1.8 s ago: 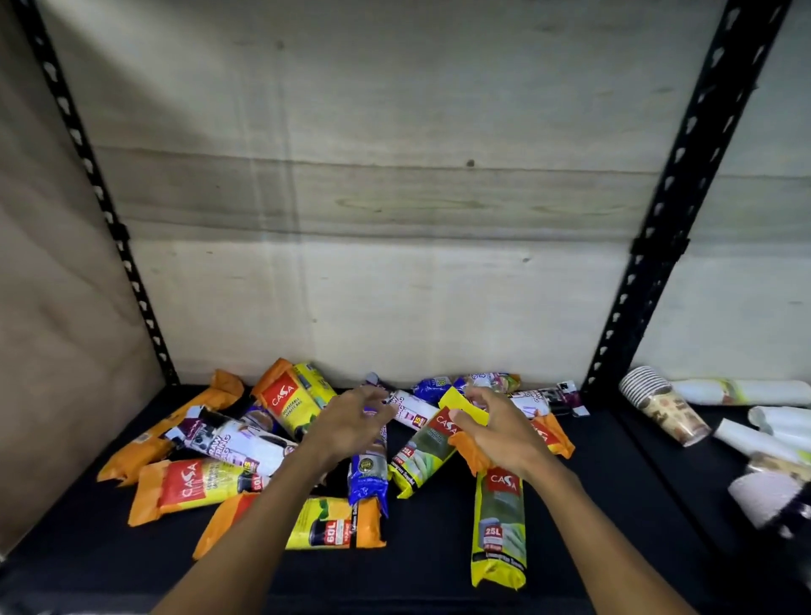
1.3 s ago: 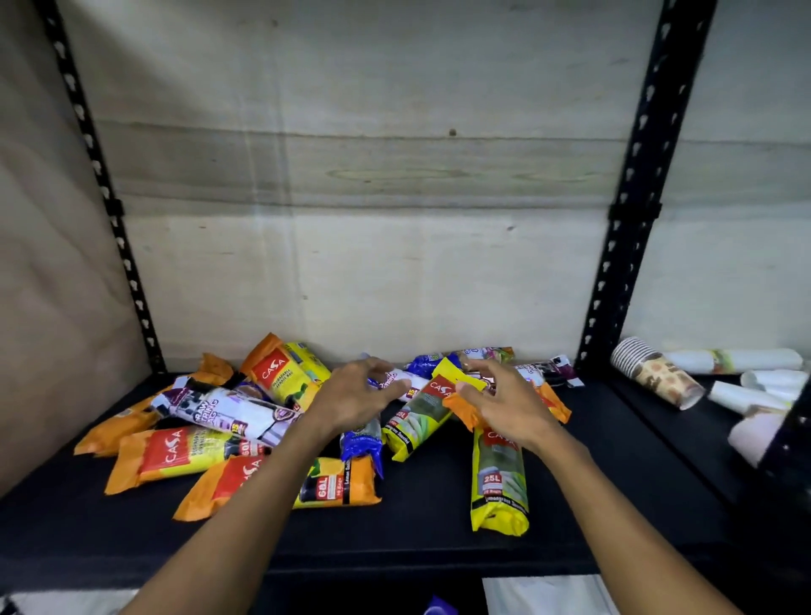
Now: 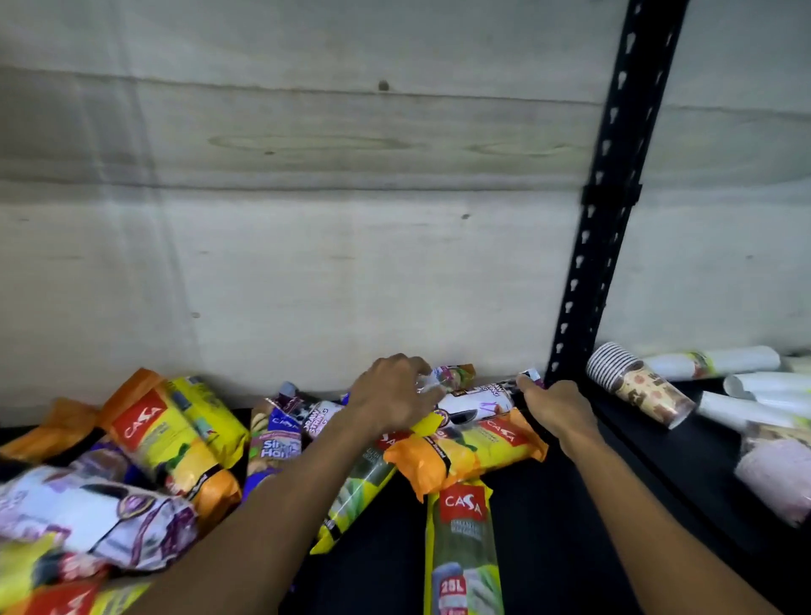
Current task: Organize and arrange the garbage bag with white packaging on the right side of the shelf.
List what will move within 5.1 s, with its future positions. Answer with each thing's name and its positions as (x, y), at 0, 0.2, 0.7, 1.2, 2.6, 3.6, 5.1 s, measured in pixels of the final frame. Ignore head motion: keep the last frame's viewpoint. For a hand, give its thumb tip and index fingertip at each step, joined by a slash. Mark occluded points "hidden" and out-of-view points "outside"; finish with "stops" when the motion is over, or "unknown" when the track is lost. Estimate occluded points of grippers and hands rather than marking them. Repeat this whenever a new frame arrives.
white drawstring garbage bag pack: (479, 403) (479, 403) (482, 401) (487, 390) (575, 374) (606, 492) (593, 521)
orange 60L garbage bag pack: (466, 451) (466, 451) (466, 451) (466, 451) (466, 451) (466, 451) (453, 417)
left hand: (446, 387)/(429, 376) (478, 396)/(465, 384) (487, 410)/(472, 385) (488, 408)/(477, 373) (584, 424)/(549, 393) (615, 516)/(577, 486) (460, 440)/(427, 398)
right hand: (517, 374)/(547, 398) (516, 370)/(544, 392) (492, 374)/(505, 387) (504, 369)/(513, 376) (561, 309)/(584, 287) (550, 421)/(563, 416) (491, 431)/(468, 369)

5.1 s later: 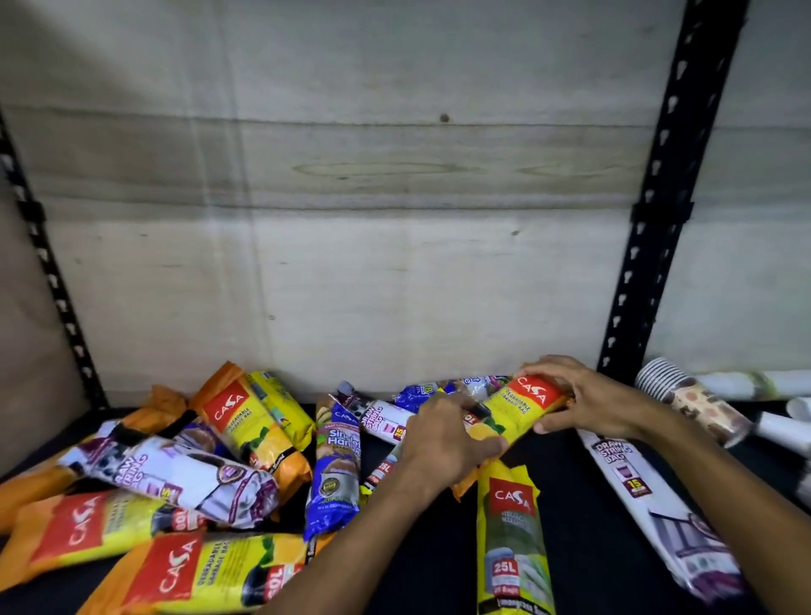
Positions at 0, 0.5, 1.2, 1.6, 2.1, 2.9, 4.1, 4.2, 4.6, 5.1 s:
white drawstring garbage bag pack: (387, 420) (387, 420) (387, 420) (387, 420) (387, 420) (387, 420) (409, 430) (412, 432) (413, 426) (417, 392)
orange 60L garbage bag pack: (502, 420) (382, 441) (331, 462) (331, 461) (354, 464) stops
yellow 25L garbage bag pack: (387, 472) (387, 472) (387, 472) (411, 464) (424, 452) (432, 514) (427, 529) stops
left hand: (510, 440)/(477, 400) (395, 442)/(365, 412) (347, 446)/(305, 437) (344, 444)/(299, 428) (425, 476)/(392, 442) (460, 532)/(403, 491) (380, 381)/(352, 391) (379, 378)/(350, 385) (381, 396)/(357, 393) (374, 376)/(367, 376)
right hand: (538, 435)/(515, 376) (414, 423)/(389, 366) (355, 433)/(348, 399) (421, 409)/(453, 391) (432, 408)/(456, 419) (425, 446)/(427, 436) (423, 446)/(439, 425) (424, 450)/(439, 425) (426, 437)/(435, 408) (447, 397)/(450, 376)

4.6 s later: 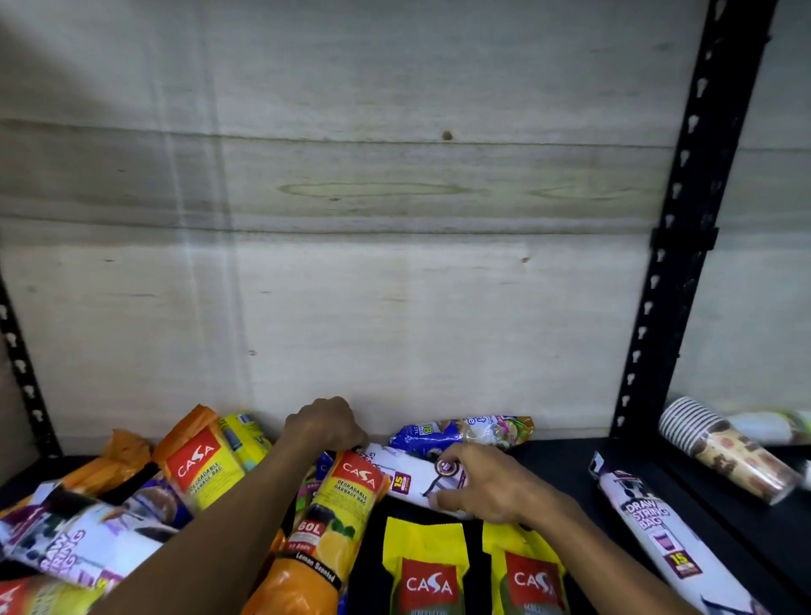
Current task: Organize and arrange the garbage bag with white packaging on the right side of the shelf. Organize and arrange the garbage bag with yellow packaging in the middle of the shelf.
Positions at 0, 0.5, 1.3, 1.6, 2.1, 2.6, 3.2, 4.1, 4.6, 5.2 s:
white drawstring garbage bag pack: (412, 478) (420, 444) (646, 558) (651, 579) (648, 578) (647, 584) outside stops
white drawstring garbage bag pack: (82, 548) (82, 548) (82, 548) (82, 548) (82, 548) (82, 548) (82, 548) (82, 548) (100, 583) (101, 571)
left hand: (376, 443)/(348, 438) (367, 419)/(359, 420) (553, 443)/(557, 426) (574, 465)/(570, 442) (587, 484)/(580, 464) (590, 487)/(581, 467) (506, 449)/(496, 435) (91, 512)/(28, 526) (94, 513)/(55, 539) (123, 491)/(109, 445)
right hand: (428, 495)/(437, 458) (452, 449)/(455, 423) (618, 559)/(673, 568) (618, 581)/(678, 596) (626, 585)/(661, 582) (616, 592)/(648, 576) (519, 537)/(544, 488) (263, 569)/(312, 484) (263, 572)/(310, 489) (297, 531)/(315, 504)

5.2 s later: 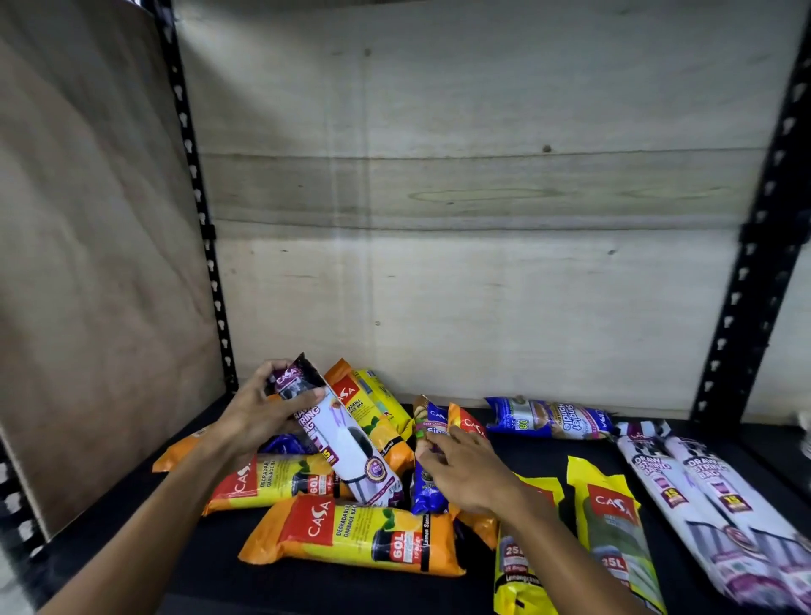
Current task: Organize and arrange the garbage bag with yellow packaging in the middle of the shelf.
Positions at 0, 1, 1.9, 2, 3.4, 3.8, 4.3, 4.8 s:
white drawstring garbage bag pack: (336, 431) (540, 405) (692, 468) (691, 467) (718, 490) stops
yellow 25L garbage bag pack: (522, 552) (522, 552) (522, 552) (522, 552) (538, 545) (559, 525) (564, 499) (565, 496)
yellow 25L garbage bag pack: (615, 539) (615, 539) (615, 539) (615, 539) (616, 550) (625, 528) (619, 503) (619, 499)
left hand: (323, 399)/(306, 372) (495, 430)/(480, 417) (496, 462)/(480, 431) (495, 461)/(479, 432) (566, 539)/(532, 497) (586, 518)/(547, 490) (588, 493)/(548, 470) (584, 490)/(545, 477)
right hand: (429, 444)/(434, 433) (562, 392)/(552, 386) (683, 486)/(723, 494) (684, 486)/(724, 492) (589, 527)/(630, 493) (603, 503)/(631, 487) (597, 480)/(623, 464) (600, 478)/(622, 464)

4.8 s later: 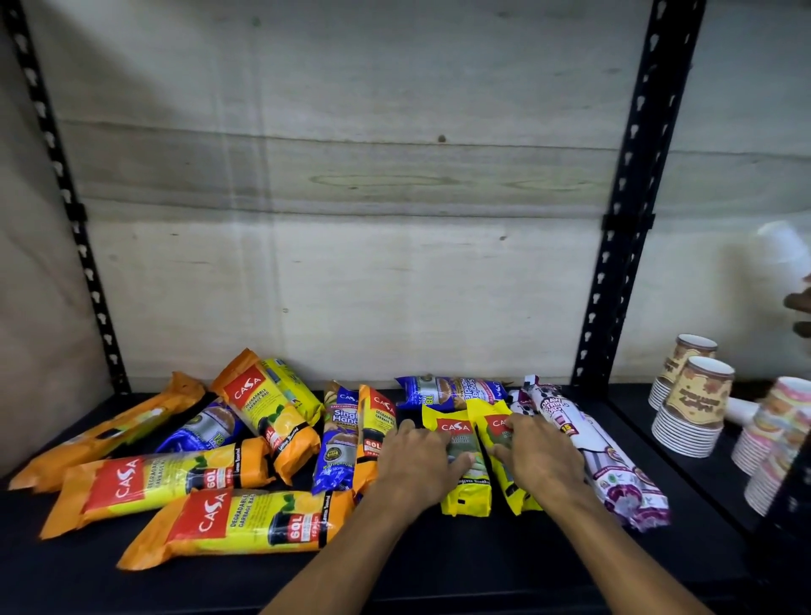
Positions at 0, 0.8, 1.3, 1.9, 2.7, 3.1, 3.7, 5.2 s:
yellow 25L garbage bag pack: (294, 389) (294, 389) (294, 389) (294, 389) (294, 389) (274, 385) (282, 377) (491, 374)
orange 60L garbage bag pack: (266, 411) (266, 411) (266, 411) (263, 406) (179, 431) (176, 430) (181, 429) (186, 437)
left hand: (472, 452)/(443, 445) (247, 440)/(221, 422) (253, 404)/(226, 406) (283, 384)/(235, 381) (219, 419)/(169, 393) (219, 417)/(171, 392) (219, 419)/(169, 393) (400, 444)/(385, 416)
right hand: (488, 441)/(508, 427) (315, 435)/(339, 398) (313, 443)/(334, 402) (312, 444)/(333, 404) (309, 435)/(335, 407) (269, 416)/(301, 376) (271, 395)/(298, 373) (491, 373)/(504, 354)

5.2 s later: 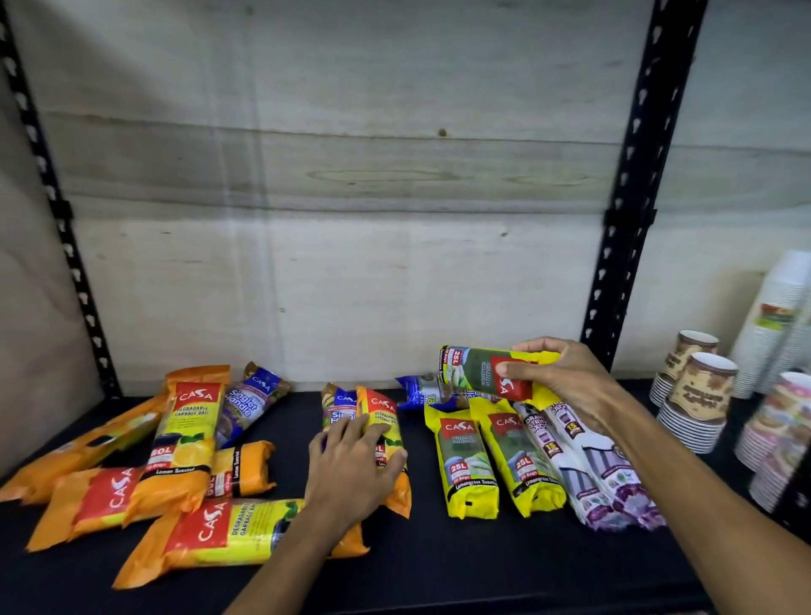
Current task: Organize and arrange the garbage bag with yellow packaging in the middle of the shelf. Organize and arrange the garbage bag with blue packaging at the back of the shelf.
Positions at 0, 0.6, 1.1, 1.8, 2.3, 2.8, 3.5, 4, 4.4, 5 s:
orange 60L garbage bag pack: (384, 446) (384, 446) (384, 446) (384, 446) (384, 446) (384, 446) (384, 446) (383, 450) (381, 449) (405, 476)
yellow 25L garbage bag pack: (497, 373) (495, 373) (493, 412) (503, 439) (507, 448) (510, 450) (515, 454) stops
blue garbage bag pack: (338, 412) (338, 412) (338, 412) (338, 412) (338, 412) (338, 412) (338, 412) (335, 440) (323, 437) (314, 433)
left hand: (404, 446)/(387, 418) (404, 446)/(387, 418) (406, 447)/(387, 419) (452, 466)/(442, 446) (456, 467)/(445, 448) (462, 472)/(450, 451) (397, 434)/(390, 418) (351, 435)/(328, 432) (329, 432)/(313, 424) (318, 421)/(300, 413)
right hand: (497, 373)/(509, 353) (512, 345)/(516, 335) (478, 363)/(477, 365) (469, 391)/(474, 398) (465, 402)/(468, 403) (470, 405)/(470, 405) (450, 378)/(457, 373) (369, 424)/(400, 419) (362, 433)/(393, 416) (388, 459)/(421, 416)

